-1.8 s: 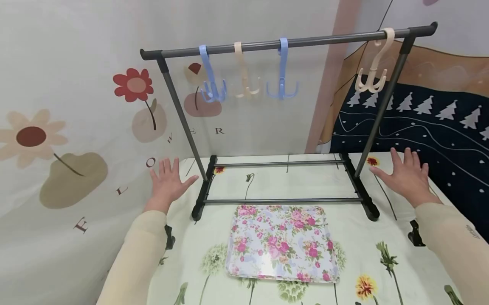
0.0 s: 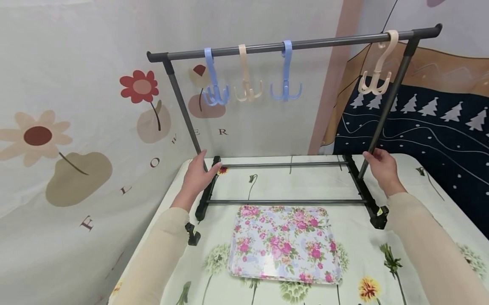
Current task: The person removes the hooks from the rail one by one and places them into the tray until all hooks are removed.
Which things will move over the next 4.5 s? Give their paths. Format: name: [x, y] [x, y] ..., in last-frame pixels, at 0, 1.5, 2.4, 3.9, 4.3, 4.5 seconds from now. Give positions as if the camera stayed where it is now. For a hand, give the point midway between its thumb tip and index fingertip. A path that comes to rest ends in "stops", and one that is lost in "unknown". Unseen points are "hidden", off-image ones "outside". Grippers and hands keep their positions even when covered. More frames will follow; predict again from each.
blue plastic multi-prong hook: [215, 82] [215, 82] [215, 82] [216, 78] [214, 75] [213, 70]
left hand: [205, 157] [192, 110] [198, 71] [207, 71] [207, 69] [206, 65]

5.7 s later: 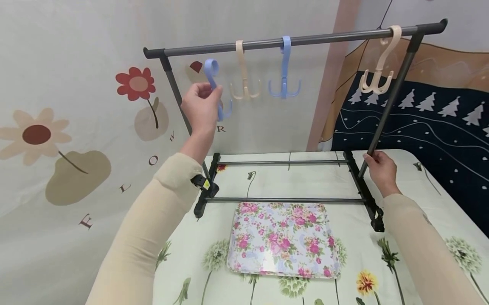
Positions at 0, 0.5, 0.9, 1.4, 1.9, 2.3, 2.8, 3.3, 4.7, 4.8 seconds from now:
blue plastic multi-prong hook: [217, 91] [239, 126] [255, 142] [282, 161] [296, 184] [302, 198] [306, 208] [304, 211] stops
left hand: [210, 85] [234, 119] [250, 137] [277, 158] [294, 181] [298, 196] [302, 206] [299, 210] [264, 153] [260, 148]

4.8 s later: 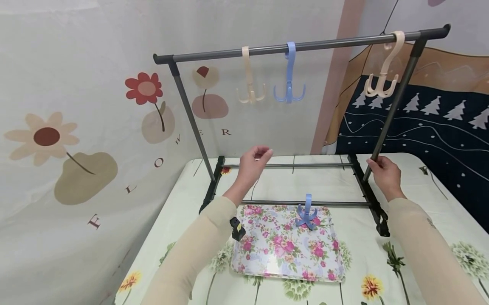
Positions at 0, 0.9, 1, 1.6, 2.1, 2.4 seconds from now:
left hand: [265, 151] [235, 116] [233, 114] [228, 82] [239, 67] [239, 65]

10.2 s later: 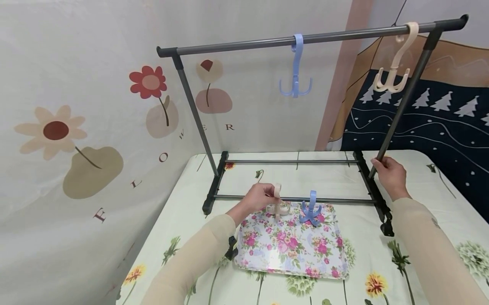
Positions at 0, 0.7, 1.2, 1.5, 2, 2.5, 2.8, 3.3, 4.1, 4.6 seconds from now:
left hand: [274, 201] [263, 194] [235, 165] [216, 154] [197, 142] [196, 137] stops
right hand: [371, 160] [371, 160] [369, 161] [367, 161] [370, 160] [371, 161] [374, 162] [380, 140] [403, 68] [394, 56]

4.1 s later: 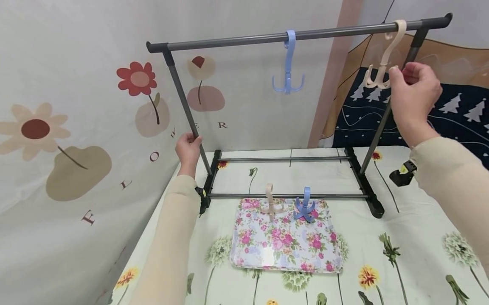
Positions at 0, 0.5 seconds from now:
right hand: [393, 66] [384, 53]

